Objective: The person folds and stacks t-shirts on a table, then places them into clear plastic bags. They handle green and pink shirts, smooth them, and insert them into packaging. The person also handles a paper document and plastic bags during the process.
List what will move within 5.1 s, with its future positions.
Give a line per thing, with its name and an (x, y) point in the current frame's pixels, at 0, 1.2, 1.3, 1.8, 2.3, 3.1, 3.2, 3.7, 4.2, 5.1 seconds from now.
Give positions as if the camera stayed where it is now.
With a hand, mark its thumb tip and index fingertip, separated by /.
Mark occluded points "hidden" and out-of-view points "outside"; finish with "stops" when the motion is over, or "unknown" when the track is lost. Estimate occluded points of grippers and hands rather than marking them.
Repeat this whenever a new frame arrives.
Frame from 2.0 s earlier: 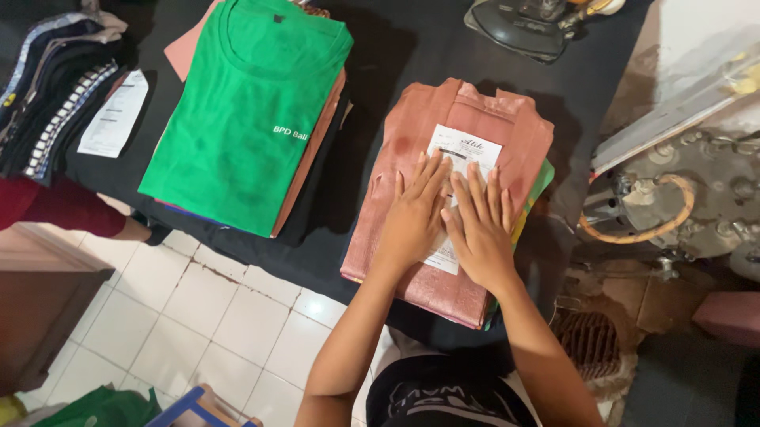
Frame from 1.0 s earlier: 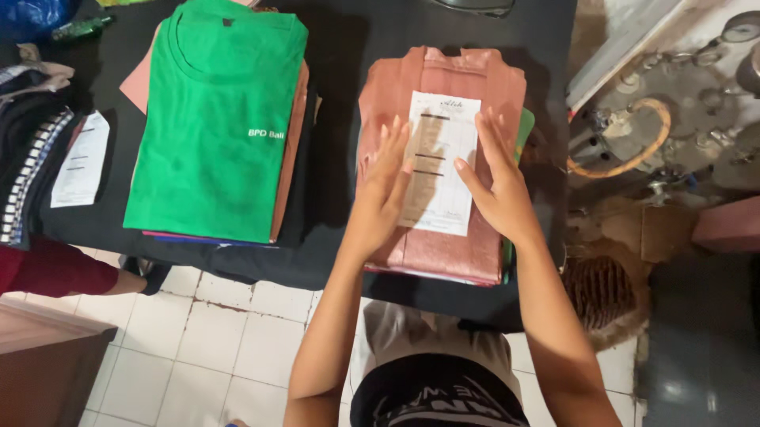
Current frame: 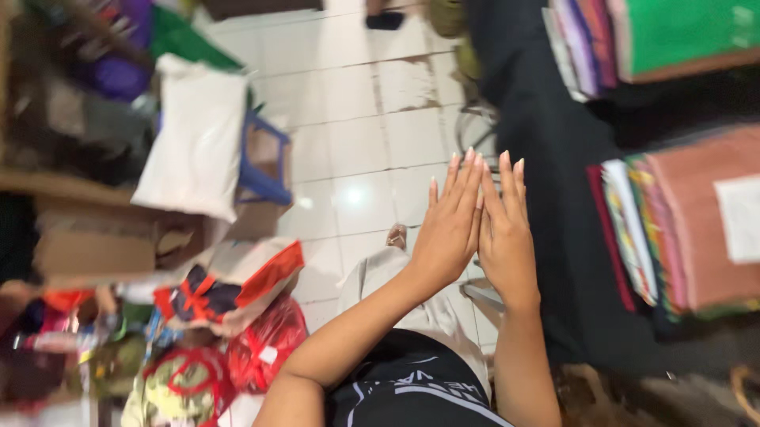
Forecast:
clear plastic bag: hidden hidden hidden (237, 93) (237, 93) (219, 65) (226, 70) (222, 46) (203, 57) (240, 125)
left hand: (481, 204)/(480, 161) (214, 103)/(207, 89) (225, 98)/(220, 83) (243, 137)/(237, 129) (221, 108)/(199, 91) (226, 114)/(202, 93) (228, 116)/(206, 98) (163, 74)/(190, 73) (128, 77)/(140, 72) (231, 167)/(243, 157)
right hand: (486, 205)/(483, 166) (235, 112)/(236, 89) (235, 104)/(234, 84) (255, 120)/(256, 121) (247, 115)/(250, 103) (231, 77)/(237, 60) (239, 79)/(251, 71) (236, 57)/(239, 77) (225, 71)/(261, 46) (259, 144)/(282, 123)

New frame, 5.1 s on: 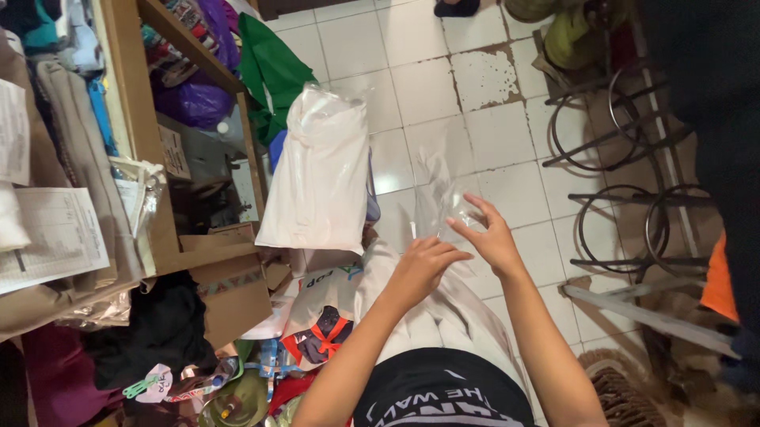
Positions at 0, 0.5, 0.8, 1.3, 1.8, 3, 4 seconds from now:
clear plastic bag: (444, 208) (465, 248) (481, 241) (443, 213) (468, 227) outside outside
left hand: (447, 264)/(469, 255) (407, 243)/(413, 235) (406, 194)/(415, 193) (379, 163)/(401, 167) (369, 177)/(376, 176) outside outside
right hand: (455, 223)/(472, 191) (536, 207)/(554, 192) (543, 223)/(664, 196) (482, 231)/(530, 181) (590, 226)/(578, 218) outside outside

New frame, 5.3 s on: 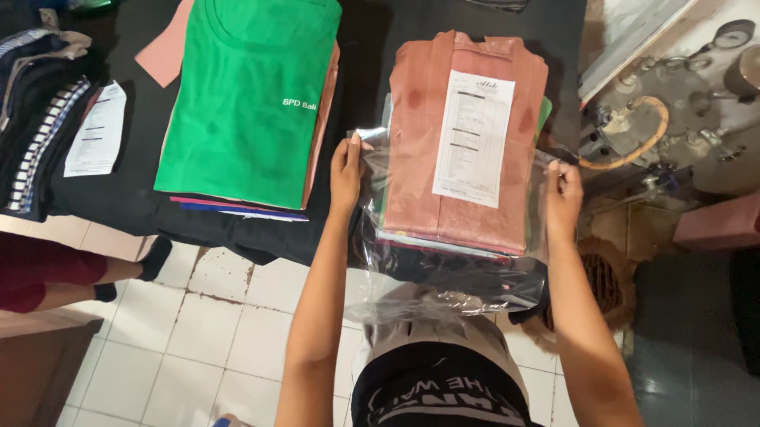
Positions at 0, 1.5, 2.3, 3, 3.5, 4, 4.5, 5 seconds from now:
clear plastic bag: (449, 237) (438, 297) (428, 305) (422, 352) (537, 384) outside outside outside
left hand: (354, 139)/(368, 153) (417, 202)/(419, 220) (428, 213)/(421, 213) (417, 330)/(386, 283) (458, 379)/(468, 371) outside outside outside
right hand: (554, 162)/(548, 171) (477, 166)/(478, 126) (484, 195)/(488, 150) (499, 319)/(483, 300) (628, 421)/(624, 343) outside/(676, 361) (652, 420)/(632, 407) (644, 411)/(618, 376)

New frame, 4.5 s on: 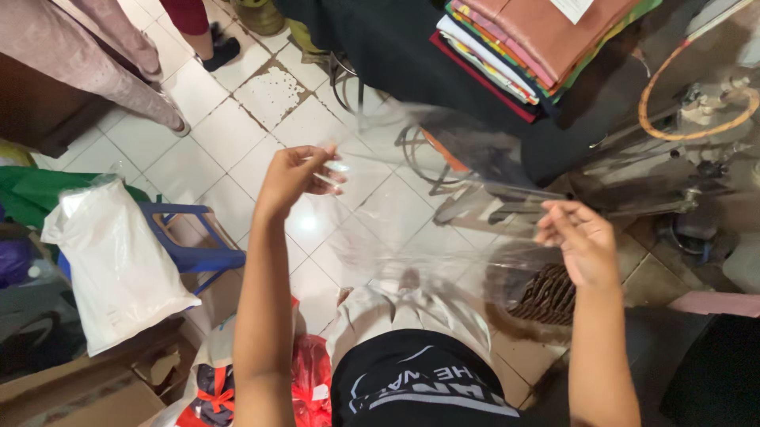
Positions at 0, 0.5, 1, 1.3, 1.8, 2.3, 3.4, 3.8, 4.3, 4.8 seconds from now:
clear plastic bag: (439, 196) (432, 200) (420, 195) (426, 185) (392, 190) (368, 185) (401, 171) (410, 164) (399, 154) (396, 164)
left hand: (329, 149)/(337, 162) (324, 175)/(342, 176) (313, 148)/(315, 144) (311, 141)/(312, 132) (360, 174)/(367, 151) (348, 197)/(344, 156) (312, 136)/(314, 113) (308, 128)/(304, 97) (293, 125)/(291, 99) (279, 132)/(276, 108)
right hand: (559, 213)/(548, 206) (559, 170)/(556, 152) (544, 199)/(554, 178) (560, 194)/(573, 170) (455, 169)/(469, 141) (413, 155)/(412, 145) (505, 157)/(504, 145) (518, 152)/(516, 144) (513, 148)/(511, 141) (507, 152)/(508, 151)

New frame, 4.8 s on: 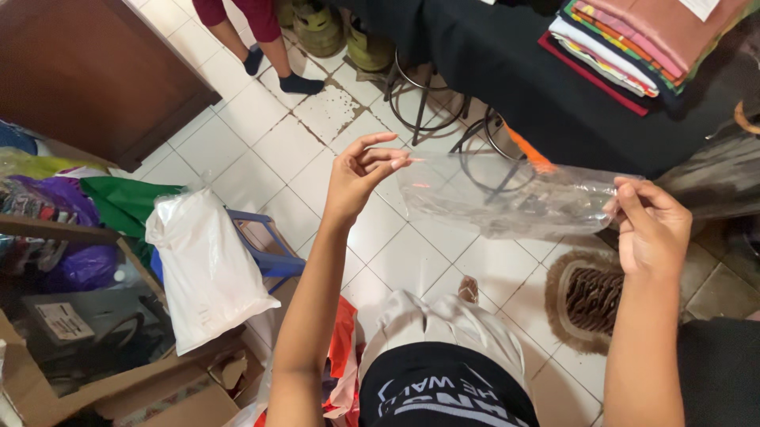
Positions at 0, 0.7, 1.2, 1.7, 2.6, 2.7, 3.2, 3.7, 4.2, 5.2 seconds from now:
clear plastic bag: (508, 197) (482, 213) (474, 224) (469, 218) (467, 214) (467, 211) (464, 223) (466, 256) (445, 216) (448, 174)
left hand: (397, 161)/(392, 136) (370, 186)/(363, 157) (369, 198)/(376, 182) (364, 193)/(368, 167) (364, 185)/(358, 163) (363, 186)/(357, 165) (350, 197)/(350, 175) (500, 205)/(497, 200) (489, 142)/(491, 133) (466, 82)/(462, 79)
right hand: (625, 190)/(626, 189) (592, 186)/(593, 188) (577, 183)/(575, 184) (576, 178)/(574, 179) (584, 176)/(580, 175) (584, 174)/(581, 174) (578, 175)/(579, 170) (515, 199)/(522, 187) (529, 216)/(522, 210) (535, 244)/(536, 237)

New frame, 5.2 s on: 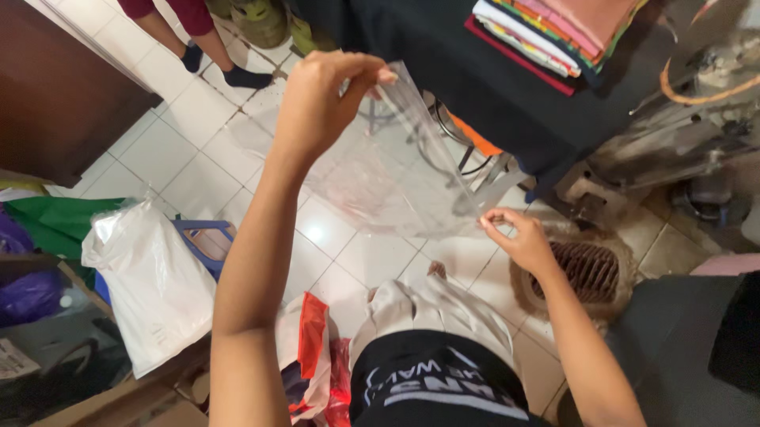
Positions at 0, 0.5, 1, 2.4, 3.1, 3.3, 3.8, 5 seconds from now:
clear plastic bag: (392, 166) (393, 175) (395, 176) (436, 208) (443, 195) (449, 198) (471, 209) (479, 216)
left hand: (390, 73)/(386, 70) (388, 93)/(385, 86) (406, 120)/(407, 111) (354, 183)/(356, 178) (358, 178)/(355, 172) (376, 193)/(321, 142) (434, 216)/(443, 209) (430, 227)/(436, 227)
right hand: (485, 227)/(485, 220) (497, 240)/(499, 232) (453, 194)/(447, 181) (527, 192)/(530, 181) (543, 189)/(544, 186) (528, 195)/(525, 190) (539, 188)/(545, 167) (575, 210)/(528, 195)

